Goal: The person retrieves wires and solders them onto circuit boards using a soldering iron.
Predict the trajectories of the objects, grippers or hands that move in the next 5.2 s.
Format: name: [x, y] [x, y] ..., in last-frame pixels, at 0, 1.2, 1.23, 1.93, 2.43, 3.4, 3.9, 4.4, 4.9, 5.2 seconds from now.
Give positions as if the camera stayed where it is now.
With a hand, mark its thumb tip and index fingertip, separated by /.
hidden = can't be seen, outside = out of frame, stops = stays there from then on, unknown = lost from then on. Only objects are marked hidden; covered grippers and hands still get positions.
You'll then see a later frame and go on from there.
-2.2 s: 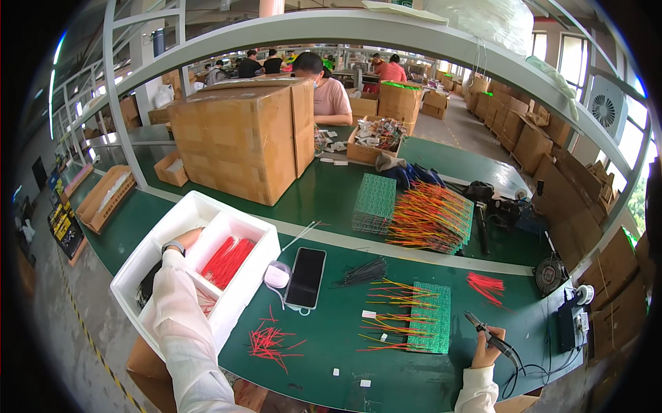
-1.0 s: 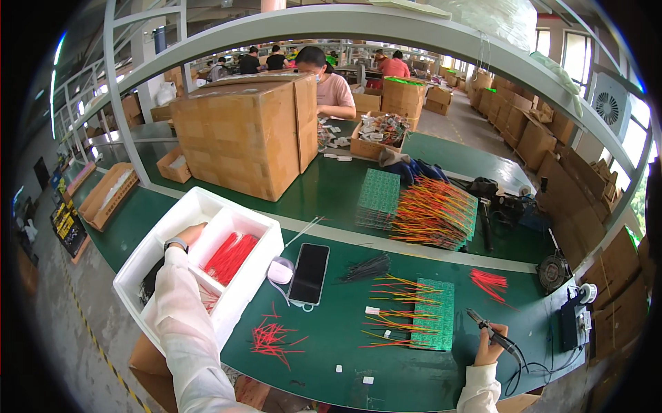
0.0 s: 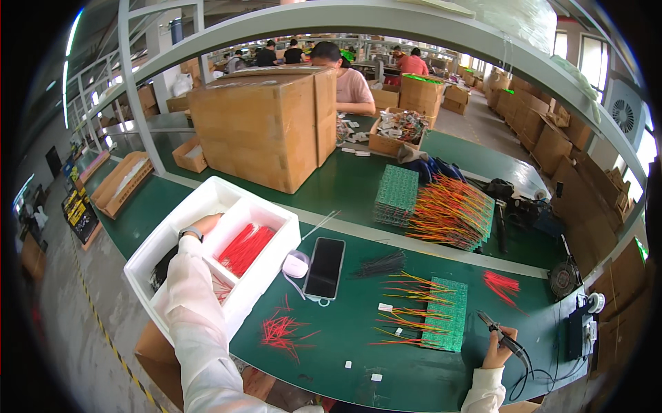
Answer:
soldering iron: [502, 337] [504, 339] [506, 340] [501, 347] [503, 347] [492, 372] stops
yellow wire: hidden hidden hidden [374, 296] [370, 314] [446, 347] stops
yellow wire: hidden hidden hidden [370, 295] [367, 315] [356, 316] stops
left hand: [230, 214]/[234, 219] [224, 208]/[221, 209] [223, 206]/[220, 208] [360, 299]/[358, 296] [361, 320]/[362, 315] [435, 347]/[443, 343] [436, 347]/[443, 342] unknown
right hand: [494, 333]/[500, 331] [495, 332]/[501, 331] [496, 333]/[502, 332] [491, 339]/[500, 336] [493, 342]/[503, 338] [484, 372]/[496, 368] [480, 373]/[494, 367] stops

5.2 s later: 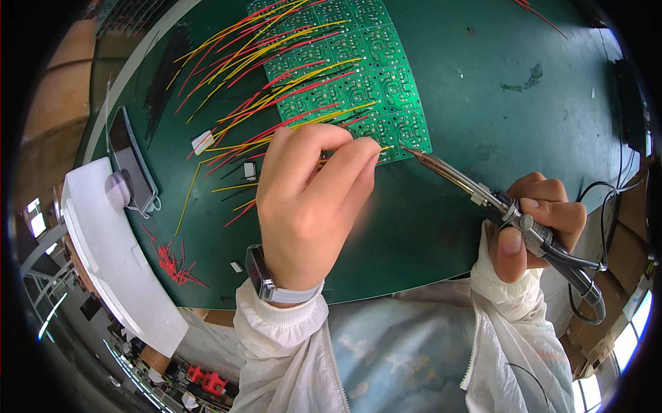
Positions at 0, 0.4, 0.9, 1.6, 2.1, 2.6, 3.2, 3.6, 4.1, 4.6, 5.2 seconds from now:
soldering iron: [521, 221] [529, 231] [503, 264] [518, 247] [508, 27] outside [471, 5] outside [470, 12] [474, 12] [507, 4]
yellow wire: [382, 149] [380, 150] [343, 163] stops
red wire: hidden hidden [562, 25] outside [308, 4] outside outside outside outside outside outside
right hand: [494, 232]/[535, 209] [500, 239]/[541, 215] [468, 250]/[497, 241] [483, 238]/[515, 219] [461, 11]/[496, 9] outside outside outside [432, 2]/[466, 2] [435, 0]/outside outside

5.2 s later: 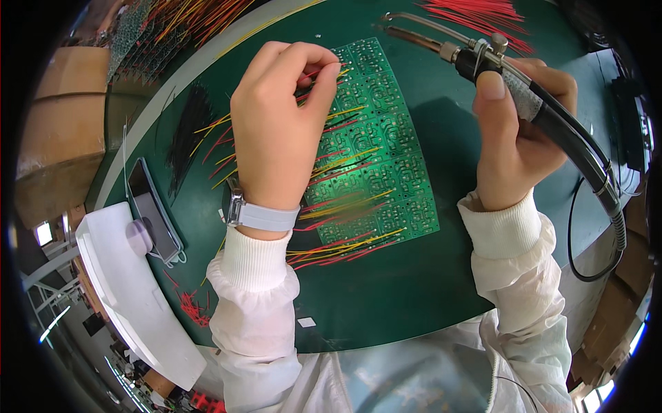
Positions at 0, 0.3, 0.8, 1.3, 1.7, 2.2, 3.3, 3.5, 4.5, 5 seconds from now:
soldering iron: [515, 90] [614, 96] [625, 123] [596, 78] [520, 120] [503, 113] [498, 117] [498, 118] [507, 120] [585, 97]
red wire: [313, 74] [291, 83] stops
red wire: hidden hidden hidden [285, 66] [349, 99] [351, 96] [352, 97] [352, 97] [353, 95] [343, 101]
left hand: [332, 70]/[326, 62] [293, 41]/[292, 12] [508, 46]/[504, 40] [273, 79]/[269, 69] [327, 105]/[326, 98] [336, 101]/[331, 93] unknown
right hand: [471, 76]/[502, 69] [601, 64]/[612, 79] [618, 87]/[620, 99] [571, 36]/[578, 46] [491, 101]/[509, 79] [470, 106]/[485, 82] [467, 113]/[482, 85] [469, 113]/[482, 86] [474, 115]/[492, 88] [551, 52]/[569, 53]

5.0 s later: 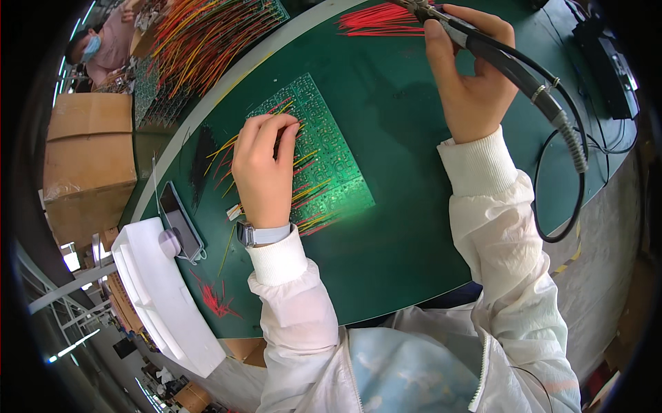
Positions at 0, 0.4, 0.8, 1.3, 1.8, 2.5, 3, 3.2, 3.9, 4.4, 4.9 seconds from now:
soldering iron: [484, 50] [526, 49] [519, 38] [513, 45] [502, 40] [470, 60] [432, 149] [423, 147] [421, 147] [416, 148] [416, 149]
red wire: hidden hidden hidden hidden [455, 98] [262, 137] [317, 140] stops
left hand: [288, 127]/[286, 121] [270, 121]/[268, 105] [416, 38]/[415, 33] [422, 38]/[423, 30] [446, 101]/[446, 94] [250, 149]/[248, 145] [311, 151]/[305, 145] [313, 150]/[307, 144] [315, 153]/[308, 147] [310, 152]/[306, 144] [309, 151]/[305, 143]
right hand: [434, 27]/[450, 18] [488, 8]/[510, 7] [494, 13]/[520, 13] [489, 19]/[512, 17] [474, 13]/[493, 10] [427, 45]/[449, 30] [396, 153]/[419, 132] [392, 151]/[415, 132] [388, 153]/[412, 133] [384, 154]/[406, 133] [382, 156]/[406, 134]

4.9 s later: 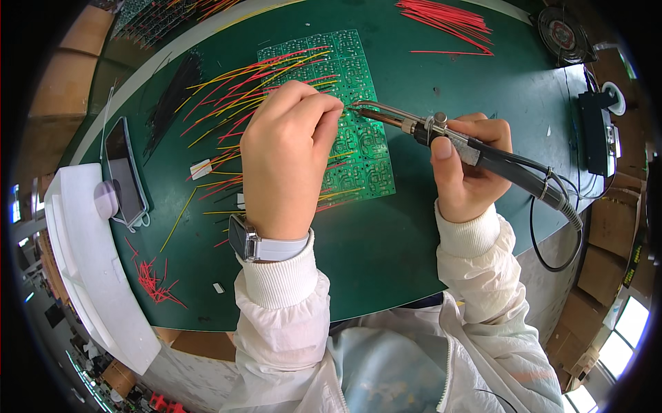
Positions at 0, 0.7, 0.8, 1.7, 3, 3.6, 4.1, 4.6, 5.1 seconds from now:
soldering iron: [463, 147] [478, 145] [485, 137] [567, 121] [482, 186] [474, 188] [472, 188] [471, 188] [467, 190]
red wire: [346, 108] [347, 108] [344, 109] [310, 120] stops
red wire: [450, 52] [450, 52] [450, 52] [486, 52] [352, 148] stops
left hand: [328, 113]/[329, 102] [335, 116]/[331, 109] [331, 116]/[329, 107] [468, 64]/[470, 55] [335, 154]/[336, 146] [332, 156]/[332, 146] stops
right hand: [426, 142]/[456, 129] [444, 137]/[471, 127] [453, 125]/[477, 118] [563, 87]/[570, 97] [450, 183]/[475, 166] [446, 188]/[471, 168] [440, 188]/[467, 166] [438, 188]/[466, 166] [435, 191]/[462, 169]

